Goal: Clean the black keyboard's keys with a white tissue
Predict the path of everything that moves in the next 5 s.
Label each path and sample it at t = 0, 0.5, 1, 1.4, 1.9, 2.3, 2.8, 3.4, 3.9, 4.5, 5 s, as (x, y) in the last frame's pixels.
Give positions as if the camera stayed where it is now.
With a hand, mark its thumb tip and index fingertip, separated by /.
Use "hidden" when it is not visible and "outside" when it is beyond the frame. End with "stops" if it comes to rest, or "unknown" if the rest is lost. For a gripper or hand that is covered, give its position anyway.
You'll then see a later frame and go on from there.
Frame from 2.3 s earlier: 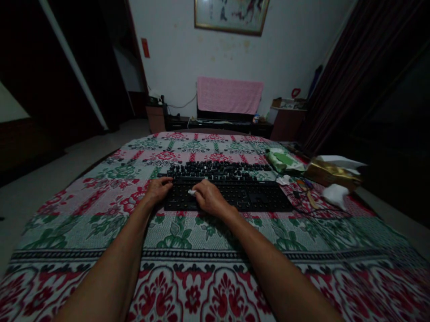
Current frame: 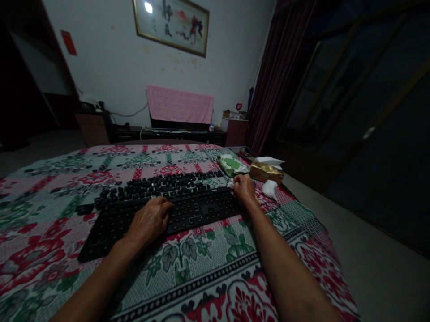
white tissue: (231, 184) (232, 185) (234, 183) (199, 187) (172, 206) (172, 205) (182, 207) (181, 206) (181, 205) (181, 202) (181, 200)
left hand: (168, 212)/(174, 209) (225, 207)/(228, 201) (230, 204)/(231, 200) (198, 190)/(196, 177) (173, 202)/(173, 201) (169, 203)/(169, 190) (175, 202)/(183, 195) (179, 204)/(183, 196) (179, 203)/(184, 197) (181, 202)/(183, 198) (181, 200)/(180, 199)
right hand: (238, 183)/(234, 181) (238, 186)/(235, 183) (235, 182)/(233, 181) (204, 183)/(199, 183) (173, 206)/(171, 199) (176, 211)/(170, 201) (184, 208)/(178, 203) (183, 205)/(175, 200) (184, 203)/(178, 200) (183, 200)/(180, 198) (180, 200)/(180, 201)

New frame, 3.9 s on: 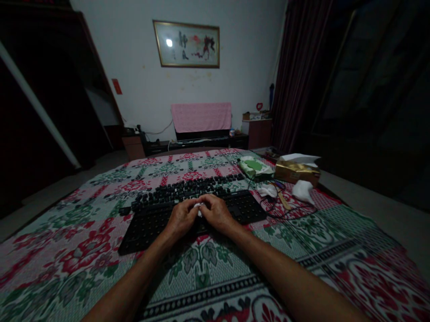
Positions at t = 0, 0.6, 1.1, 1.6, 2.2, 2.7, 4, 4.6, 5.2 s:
white tissue: (200, 208) (199, 205) (199, 203) (199, 200) (236, 190) (236, 195) (243, 195) (242, 196) (250, 189)
left hand: (198, 207)/(203, 201) (199, 205)/(202, 201) (199, 203)/(199, 203) (196, 201)/(197, 201) (210, 218)/(207, 208) stops
right hand: (202, 206)/(196, 203) (201, 204)/(199, 202) (198, 202)/(198, 204) (197, 204)/(197, 199) (238, 193)/(233, 189) (238, 196)/(236, 196) (243, 195)/(240, 196) (244, 196)/(239, 196) (249, 190)/(245, 190)

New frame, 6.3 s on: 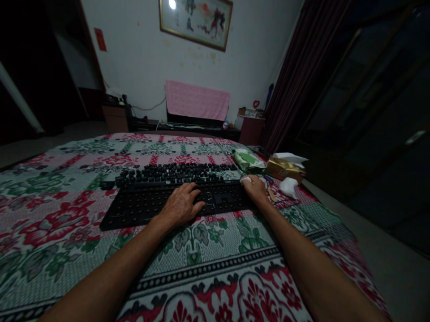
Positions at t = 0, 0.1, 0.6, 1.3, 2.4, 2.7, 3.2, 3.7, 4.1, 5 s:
white tissue: (246, 180) (248, 179) (243, 182) (230, 185) (229, 185) (230, 186) (238, 183) (241, 181) (237, 186) (242, 180)
right hand: (246, 180)/(242, 181) (249, 177)/(245, 178) (244, 184)/(241, 182) (235, 188)/(229, 186) (233, 187)/(230, 187) (235, 187)/(230, 187) (240, 186)/(235, 183) (242, 184)/(239, 182) (240, 188)/(236, 186) (245, 184)/(241, 181)

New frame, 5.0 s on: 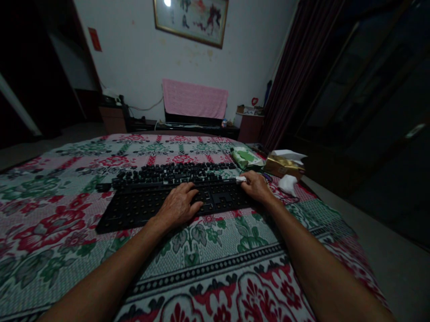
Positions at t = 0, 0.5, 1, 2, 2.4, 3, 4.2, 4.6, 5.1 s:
white tissue: (241, 179) (246, 176) (236, 181) (240, 183) (247, 178) (244, 182) (242, 188) (238, 190) (244, 186)
right hand: (244, 182)/(239, 180) (247, 179)/(244, 178) (240, 184)/(235, 182) (241, 186)/(237, 185) (245, 182)/(243, 182) (244, 185)/(242, 186) (242, 191)/(238, 190) (240, 193)/(237, 193) (244, 190)/(241, 188)

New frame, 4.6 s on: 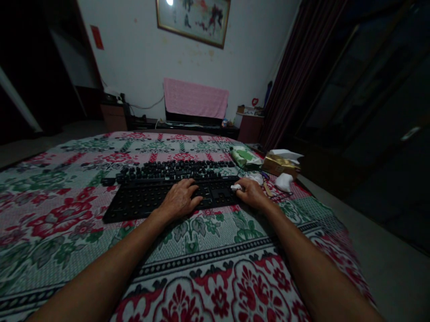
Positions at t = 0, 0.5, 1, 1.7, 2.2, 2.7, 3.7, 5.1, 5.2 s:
white tissue: (236, 187) (242, 183) (246, 182) (235, 190) (233, 192) (240, 189) stops
left hand: (201, 197)/(199, 189) (201, 197)/(198, 189) (201, 197)/(198, 189) (201, 197)/(199, 189) (201, 197)/(198, 189) (201, 197)/(198, 188) (201, 197)/(198, 189) (206, 208)/(200, 194) (205, 209)/(199, 195)
right hand: (239, 189)/(235, 189) (242, 186)/(239, 185) (245, 185)/(242, 183) (237, 192)/(232, 192) (235, 194)/(232, 194) (241, 191)/(238, 191) (246, 192)/(245, 193) stops

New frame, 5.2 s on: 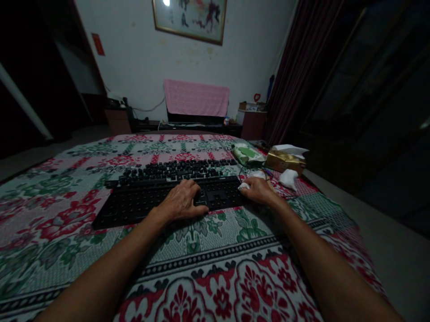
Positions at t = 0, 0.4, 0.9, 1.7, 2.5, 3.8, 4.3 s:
white tissue: (243, 186) (235, 186) (219, 195) (233, 188) (199, 175) (198, 179) (209, 175)
black keyboard: (179, 199) (167, 202) (163, 203) stops
left hand: (206, 208)/(200, 194) (199, 207)/(192, 195) (208, 208)/(207, 192) (208, 207)/(206, 192) (198, 197)/(193, 187) (195, 198)/(189, 187) (195, 197)/(188, 186)
right hand: (244, 189)/(245, 192) (236, 189)/(236, 193) (222, 197)/(217, 198) (235, 192)/(233, 194) (201, 177)/(200, 177) (201, 181)/(197, 182) (211, 179)/(207, 178)

